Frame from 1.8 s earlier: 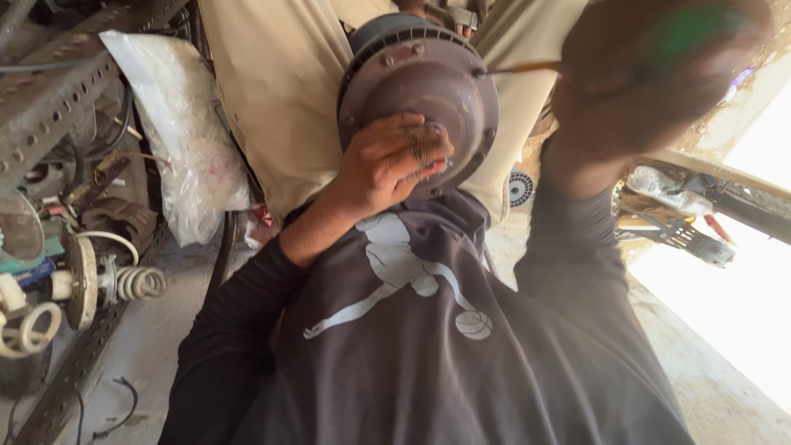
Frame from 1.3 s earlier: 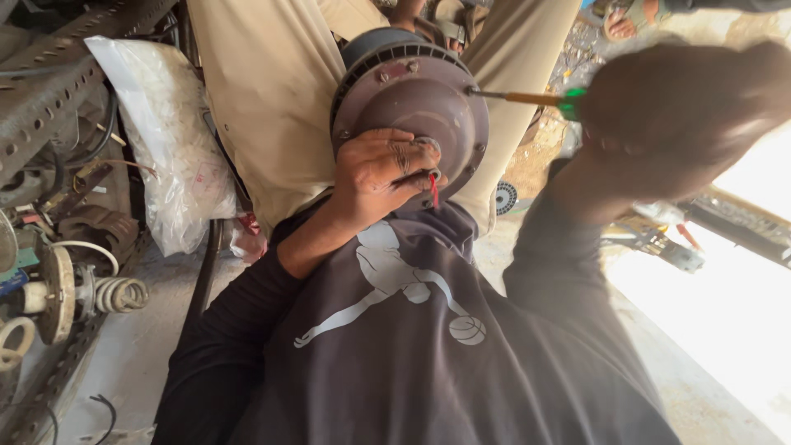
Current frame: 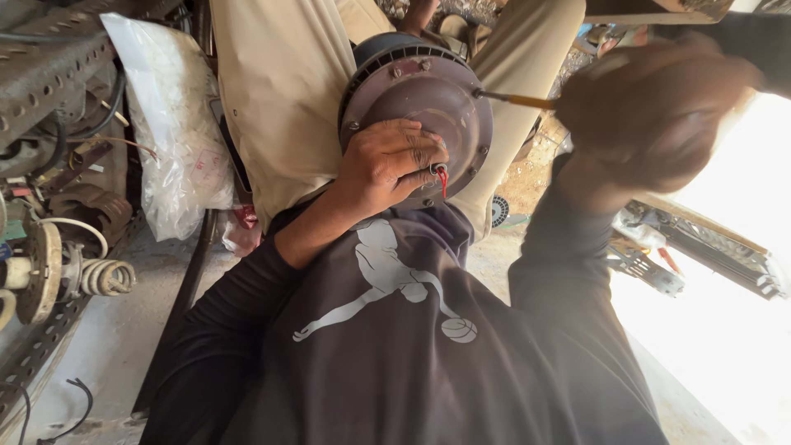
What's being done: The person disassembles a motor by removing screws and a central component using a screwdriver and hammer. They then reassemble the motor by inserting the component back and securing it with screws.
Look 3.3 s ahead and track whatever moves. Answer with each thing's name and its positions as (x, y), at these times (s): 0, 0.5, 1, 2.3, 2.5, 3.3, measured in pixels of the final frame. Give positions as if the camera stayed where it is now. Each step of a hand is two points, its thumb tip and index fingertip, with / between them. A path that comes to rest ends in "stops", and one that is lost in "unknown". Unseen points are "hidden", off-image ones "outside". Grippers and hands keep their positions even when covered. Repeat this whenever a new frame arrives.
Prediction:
round maroon fan motor: (417, 127) (414, 126) (412, 127) (414, 133) (401, 140) (410, 148)
green-handled screwdriver: (556, 106) (543, 116) (560, 104) (600, 175) (615, 142) (512, 206)
left hand: (442, 173)/(443, 152) (440, 176)/(448, 157) (440, 177)/(437, 153) (435, 175)/(436, 151) (434, 176)/(428, 145) (421, 67)/(447, 55)
right hand: (701, 133)/(645, 133) (670, 149)/(624, 165) (655, 167)/(613, 169) (688, 206)/(693, 180) (589, 114)/(604, 102) (488, 145)/(478, 153)

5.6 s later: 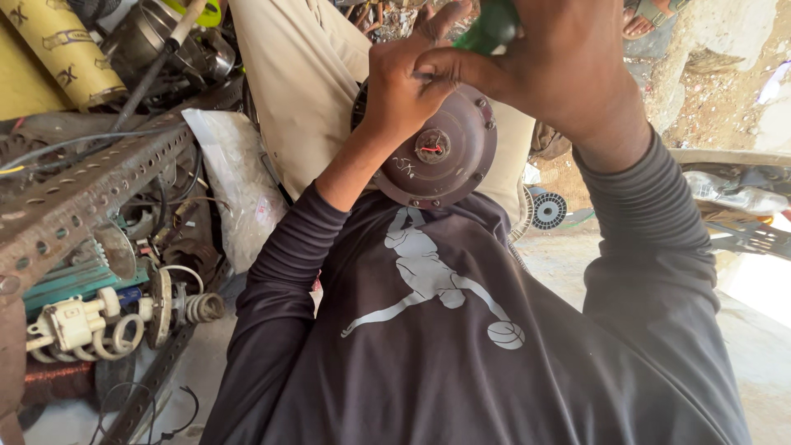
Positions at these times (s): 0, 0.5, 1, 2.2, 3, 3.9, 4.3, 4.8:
round maroon fan motor: (430, 142) (433, 140) (434, 142) (441, 144) (429, 144) (408, 129) stops
green-handled screwdriver: (476, 40) (484, 35) (475, 45) (480, 34) (490, 50) (488, 60) (504, 63) (479, 73)
left hand: (463, 72)/(459, 14) (470, 63)/(457, 54) (458, 63)/(471, 44) (464, 69)/(463, 55) (379, 113)/(372, 98) (438, 172)/(436, 150) (443, 174)/(439, 155) (445, 172)/(434, 153)
right hand: (448, 74)/(483, 9) (463, 63)/(498, 11) (478, 46)/(489, 9) (459, 65)/(472, 26) (514, 17)/(483, 46) (594, 60)/(547, 67) (599, 42)/(550, 52) (601, 45)/(548, 59)

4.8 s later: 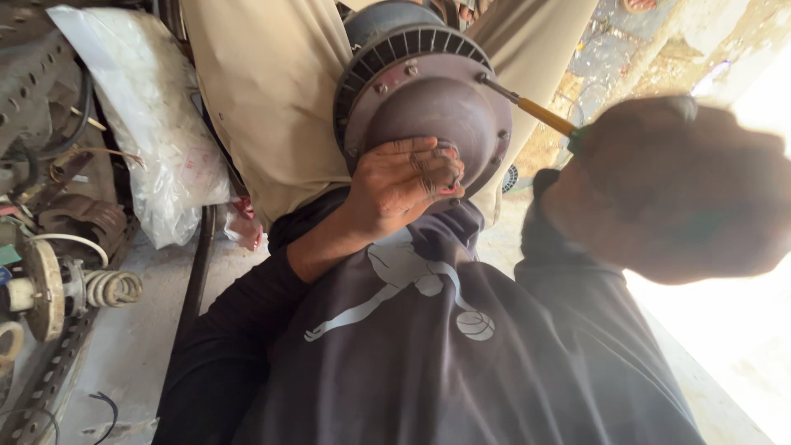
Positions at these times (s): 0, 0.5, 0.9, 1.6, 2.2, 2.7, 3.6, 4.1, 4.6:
round maroon fan motor: (425, 126) (430, 130) (431, 143) (433, 145) (434, 141) (432, 145) (449, 143) (447, 176) (434, 209)
green-handled screwdriver: (573, 133) (582, 122) (577, 122) (584, 156) (567, 144) (571, 153) (679, 168) outside outside
left hand: (460, 193)/(455, 172) (455, 191)/(456, 169) (461, 201)/(459, 143) (450, 193)/(462, 161) (457, 192)/(451, 166) (451, 181)/(455, 168) (450, 186)/(442, 138) (485, 226)/(467, 206) (467, 237)/(431, 233)
right hand: (773, 176)/(680, 156) (786, 145)/(697, 129) (764, 144)/(684, 136) (724, 238)/(613, 203) (753, 231)/(646, 224) (767, 218)/(676, 205) (642, 152)/(642, 145) (576, 31)/outside outside

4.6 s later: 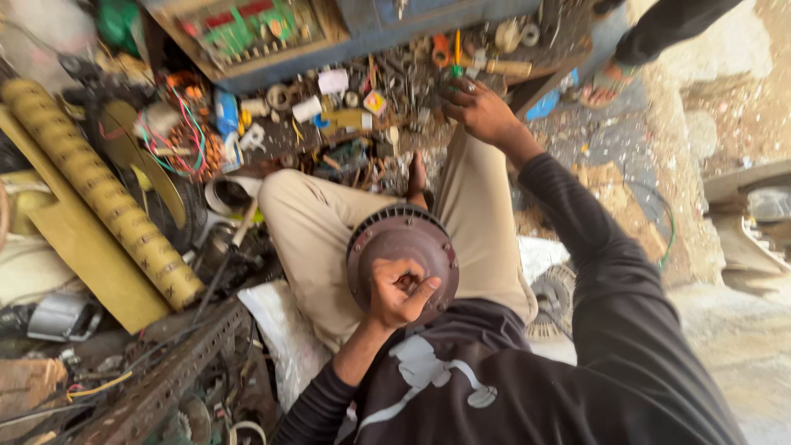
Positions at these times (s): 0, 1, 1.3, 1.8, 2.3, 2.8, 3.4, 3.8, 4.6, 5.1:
round maroon fan motor: (402, 269) (433, 245) (405, 223) (380, 240) (400, 258) (440, 227) (419, 278) (403, 262) (357, 217) (353, 201)
green-handled screwdriver: (456, 72) (452, 130) (452, 130) (452, 130) (452, 130) (452, 130) (452, 130) (452, 130) hidden hidden
left hand: (432, 278)/(414, 288) (481, 220)/(432, 256) (467, 213)/(415, 244) (425, 178)/(377, 207) (440, 243)/(396, 267) (435, 192)/(389, 234) (463, 227)/(404, 248) (439, 212)/(392, 238) (392, 231)/(371, 245) (373, 226)/(362, 209)
right hand: (454, 115)/(439, 105) (437, 227)/(406, 208) (460, 200)/(425, 190) (486, 187)/(431, 184) (446, 219)/(398, 193) (465, 192)/(421, 170) (455, 145)/(420, 135) (505, 177)/(450, 163) (388, 174)/(372, 169) (392, 169)/(377, 163)

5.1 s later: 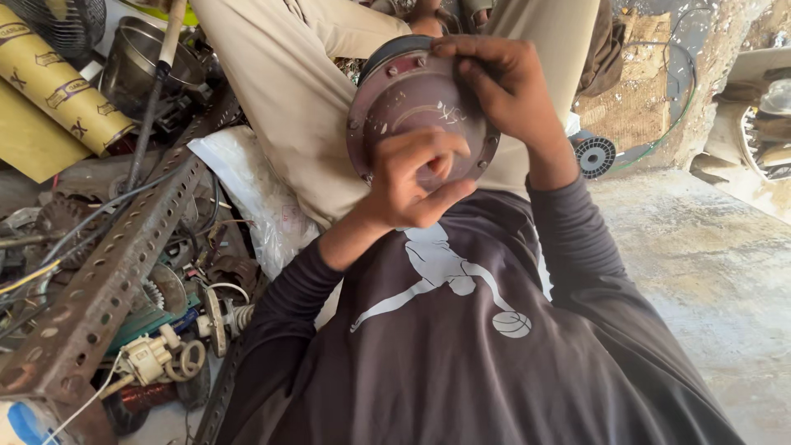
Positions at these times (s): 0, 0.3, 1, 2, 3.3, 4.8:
round maroon fan motor: (423, 121) (430, 124) (449, 129) (476, 155) (459, 140) (452, 146)
steel claw hammer: hidden hidden hidden (677, 101) (626, 116) (563, 191)
left hand: (468, 182)/(452, 151) (377, 95)/(384, 57) (402, 138)/(389, 96) (473, 180)/(481, 170) (481, 182)/(454, 133) (473, 188)/(467, 124)
right hand: (473, 66)/(452, 52) (502, 71)/(472, 55) (556, 55)/(537, 42) (669, 115)/(654, 133) (638, 122)/(619, 152) (560, 206)/(561, 198)

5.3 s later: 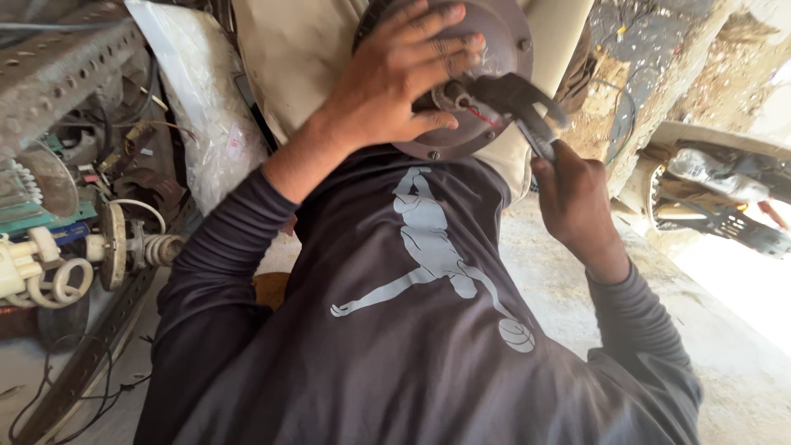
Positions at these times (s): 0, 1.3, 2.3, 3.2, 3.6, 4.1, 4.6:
round maroon fan motor: (445, 74) (439, 66) (442, 65) (464, 68) (455, 45) (505, 46) (489, 54)
steel claw hammer: (534, 133) (556, 151) (562, 141) (633, 122) (541, 159) (549, 185) (602, 212)
brown cloth rag: (577, 74) (577, 74) (577, 74) (577, 74) (585, 67) (594, 59) (604, 50)
left hand: (459, 123)/(482, 54) (473, 96)/(473, 61) (471, 105)/(480, 35) (453, 117)/(449, 43) (481, 73)/(483, 61) (494, 75)/(493, 78) (467, 99)/(461, 96)
right hand: (540, 156)/(543, 163) (577, 169)/(555, 189) (584, 165)/(556, 182) (614, 134)/(592, 154) (519, 178)/(523, 180) (514, 191)/(517, 186) (596, 100)/(610, 88)

